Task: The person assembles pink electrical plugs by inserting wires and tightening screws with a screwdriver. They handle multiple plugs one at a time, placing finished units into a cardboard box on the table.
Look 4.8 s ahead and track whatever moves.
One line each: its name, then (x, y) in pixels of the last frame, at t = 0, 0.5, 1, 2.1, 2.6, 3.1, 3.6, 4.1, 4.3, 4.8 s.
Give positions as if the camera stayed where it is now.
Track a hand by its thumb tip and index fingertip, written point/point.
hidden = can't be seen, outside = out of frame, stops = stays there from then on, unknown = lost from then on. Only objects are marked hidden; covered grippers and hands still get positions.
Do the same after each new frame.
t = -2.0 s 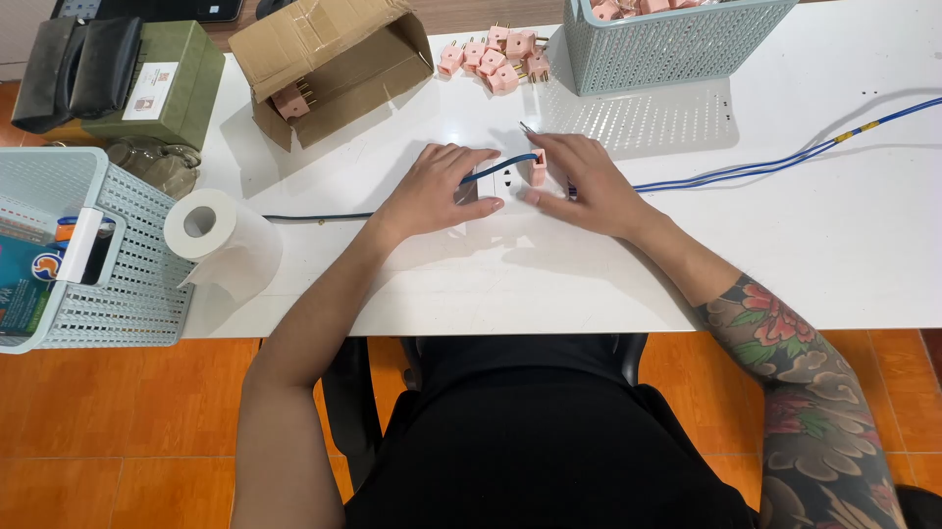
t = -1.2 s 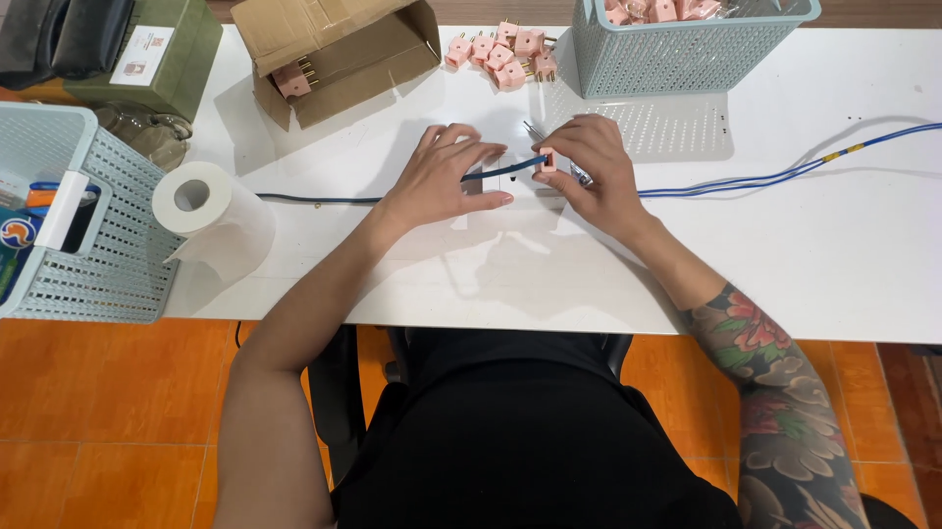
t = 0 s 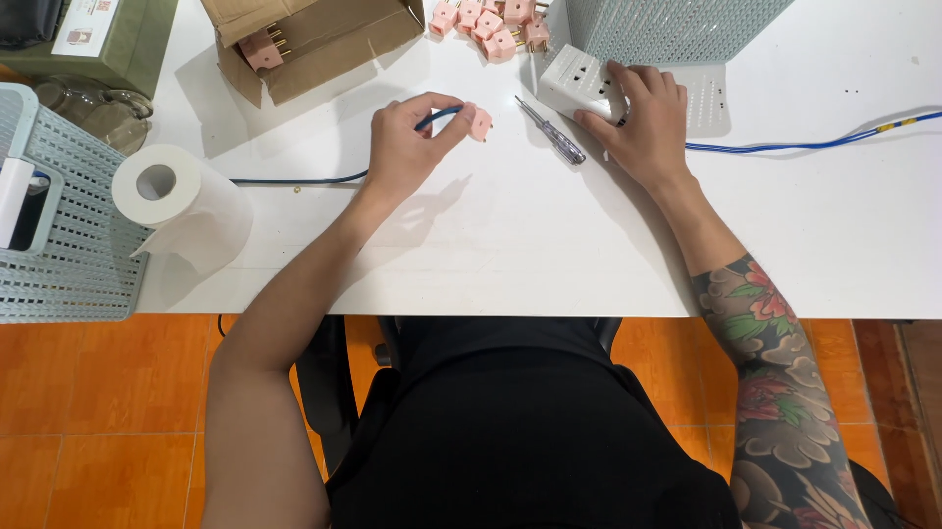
pink electrical plug: (478, 123) (466, 153) (485, 180) (500, 166) (506, 172) (500, 168) (506, 175) (509, 169) stops
clear-handled screwdriver: (553, 134) (553, 134) (553, 119) (503, 113) (500, 135) (476, 121) (483, 107) (511, 118) (526, 124) (554, 128)
dark blue cable: (346, 179) (319, 188) (319, 187) (348, 144) (347, 150) stops
left hand: (469, 110)/(466, 118) (448, 133)/(458, 117) (473, 178)/(477, 177) (503, 174)/(505, 158) (514, 177)/(509, 147) (508, 181)/(504, 122) (508, 189)/(511, 131) (515, 186)/(514, 146) stops
right hand: (579, 112)/(608, 69) (569, 119)/(575, 108) (561, 136)/(574, 131) (549, 142)/(546, 123) (542, 150)/(533, 124) (521, 147)/(511, 117) (523, 135)/(519, 105) (516, 134)/(510, 106) (528, 136)/(515, 112) (542, 135)/(529, 101)

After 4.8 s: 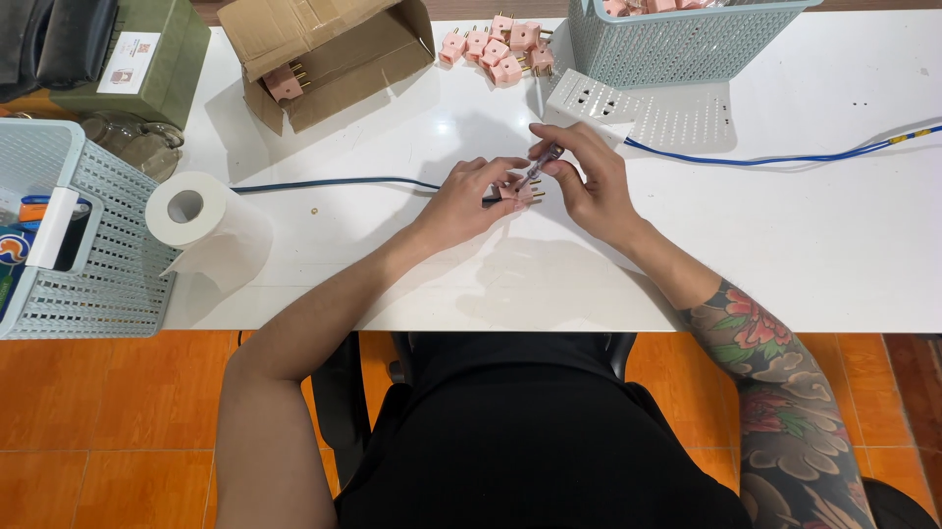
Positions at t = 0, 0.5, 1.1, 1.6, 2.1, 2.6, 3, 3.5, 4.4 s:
clear-handled screwdriver: (542, 162) (537, 169) (523, 163) (520, 173) (527, 168) (525, 169) (529, 168) (526, 170) (590, 142)
left hand: (523, 204)/(526, 166) (523, 209)/(528, 170) (524, 202)/(507, 192) (514, 206)/(521, 166) (520, 207)/(522, 170) (519, 206)/(521, 169) (519, 207)/(524, 168) (518, 206)/(524, 166) (506, 178)/(521, 164)
right hand: (546, 158)/(533, 127) (542, 165)/(527, 142) (527, 161)/(516, 125) (522, 174)/(513, 148) (534, 161)/(518, 130) (533, 167)/(518, 146) (535, 168)/(520, 142) (527, 177)/(516, 141) (562, 128)/(579, 85)

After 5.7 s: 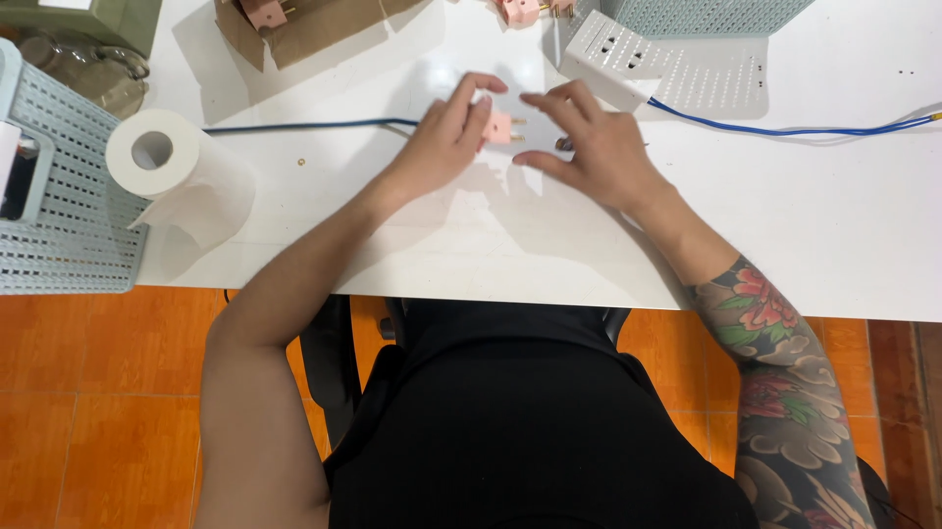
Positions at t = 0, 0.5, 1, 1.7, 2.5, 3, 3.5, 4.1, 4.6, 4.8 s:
pink electrical plug: (499, 128) (517, 150) (514, 154) (516, 159) (522, 157) stops
clear-handled screwdriver: (577, 145) (574, 159) (586, 139) (596, 119) (579, 100) (562, 116) (554, 115) (542, 124) (547, 127) (551, 125)
pink plug cover: hidden hidden (533, 132) (553, 122) stops
dark blue cable: (339, 125) (346, 143) (347, 144) (347, 144) (358, 147) (359, 149) (360, 146) (355, 151) stops
left hand: (486, 100)/(504, 95) (515, 169)/(516, 136) (519, 179)/(518, 123) (519, 173)/(523, 150) (528, 173)/(531, 151) (529, 172)/(529, 153) (528, 171)/(531, 152) (530, 169)/(527, 160) (532, 172)/(504, 168) (531, 172)/(518, 160)
right hand: (517, 163)/(524, 101) (527, 168)/(533, 138) (539, 145)/(543, 129) (567, 113)/(575, 125) (577, 96)/(579, 61) (556, 117)/(554, 86) (549, 119)/(542, 84) (533, 122)/(526, 98) (542, 125)/(533, 100) (562, 114)/(540, 91)

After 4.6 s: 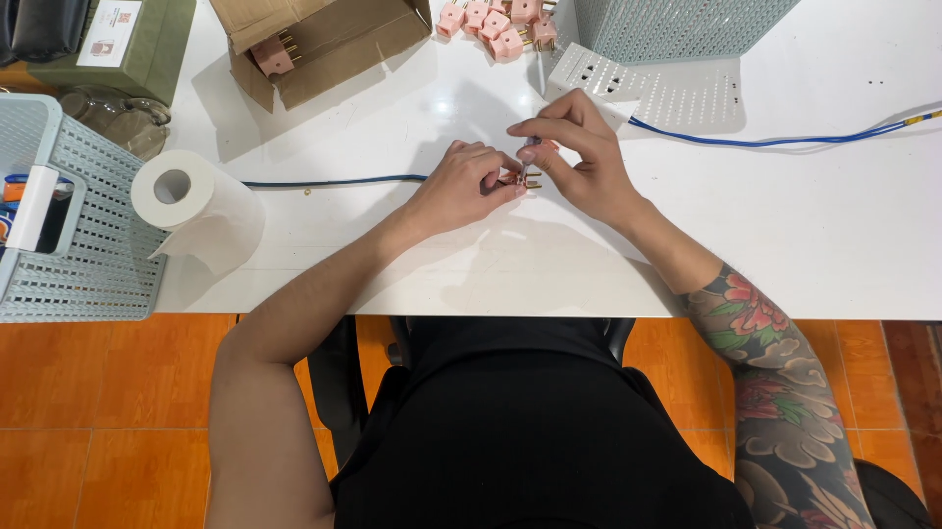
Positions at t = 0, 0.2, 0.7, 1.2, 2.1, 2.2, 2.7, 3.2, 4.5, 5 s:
clear-handled screwdriver: (530, 150) (533, 148) (530, 155) (531, 156) (564, 121) (563, 121) (543, 138) (538, 139) (531, 152) (532, 148)
left hand: (523, 193)/(496, 191) (522, 193)/(510, 183) (522, 192)/(506, 185) (522, 192)/(515, 173) (466, 141)/(464, 129) (454, 141)/(454, 132) (510, 190)/(507, 164) (514, 192)/(511, 179) stops
right hand: (525, 149)/(515, 126) (543, 138)/(520, 118) (528, 154)/(517, 129) (526, 160)/(514, 129) (570, 117)/(572, 80) (571, 117)/(571, 82) (548, 135)/(543, 105) (531, 140)/(535, 109) (537, 145)/(528, 124) (530, 153)/(523, 119)

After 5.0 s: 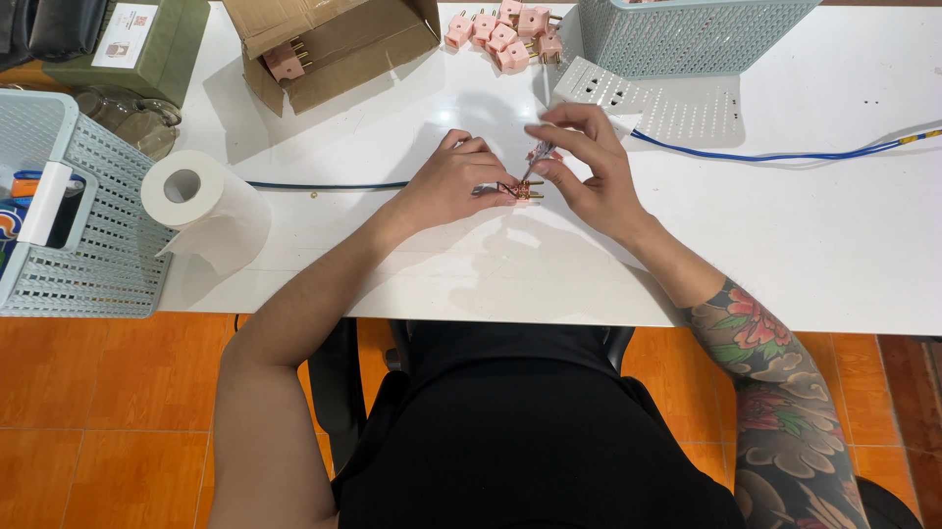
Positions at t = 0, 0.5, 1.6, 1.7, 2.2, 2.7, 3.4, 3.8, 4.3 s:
right hand: (537, 160)/(531, 128) (546, 151)/(533, 120) (546, 155)/(526, 130) (534, 163)/(524, 133) (552, 154)/(531, 131) (544, 159)/(531, 138) (546, 156)/(538, 133) (552, 150)/(541, 110) (555, 144)/(552, 112)

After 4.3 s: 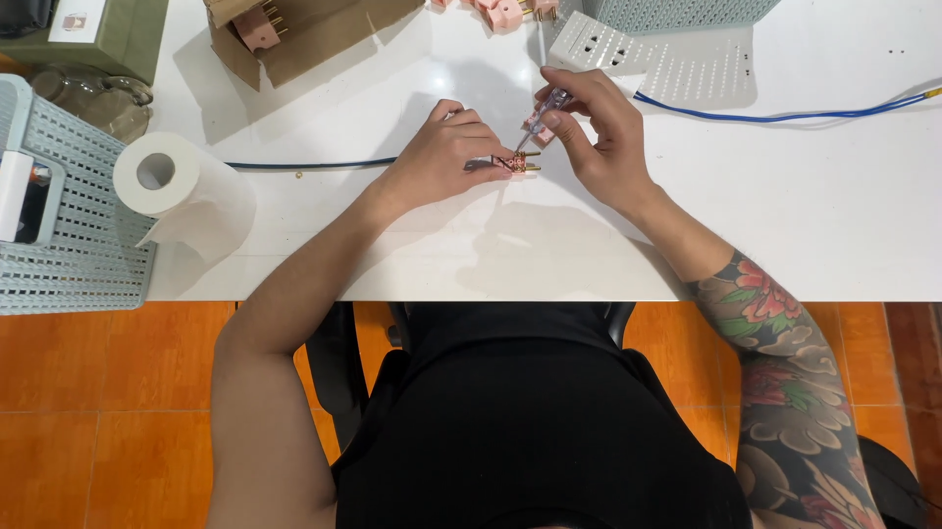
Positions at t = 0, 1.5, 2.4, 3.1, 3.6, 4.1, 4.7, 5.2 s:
clear-handled screwdriver: (545, 113) (535, 131) (534, 134) (536, 131) (554, 112) (547, 116) stops
right hand: (550, 111)/(545, 75) (546, 127)/(527, 91) (534, 137)/(520, 106) (532, 136)/(520, 104) (523, 150)/(528, 138) (517, 161)/(522, 148) (520, 169)/(520, 161) (516, 176)/(525, 148)

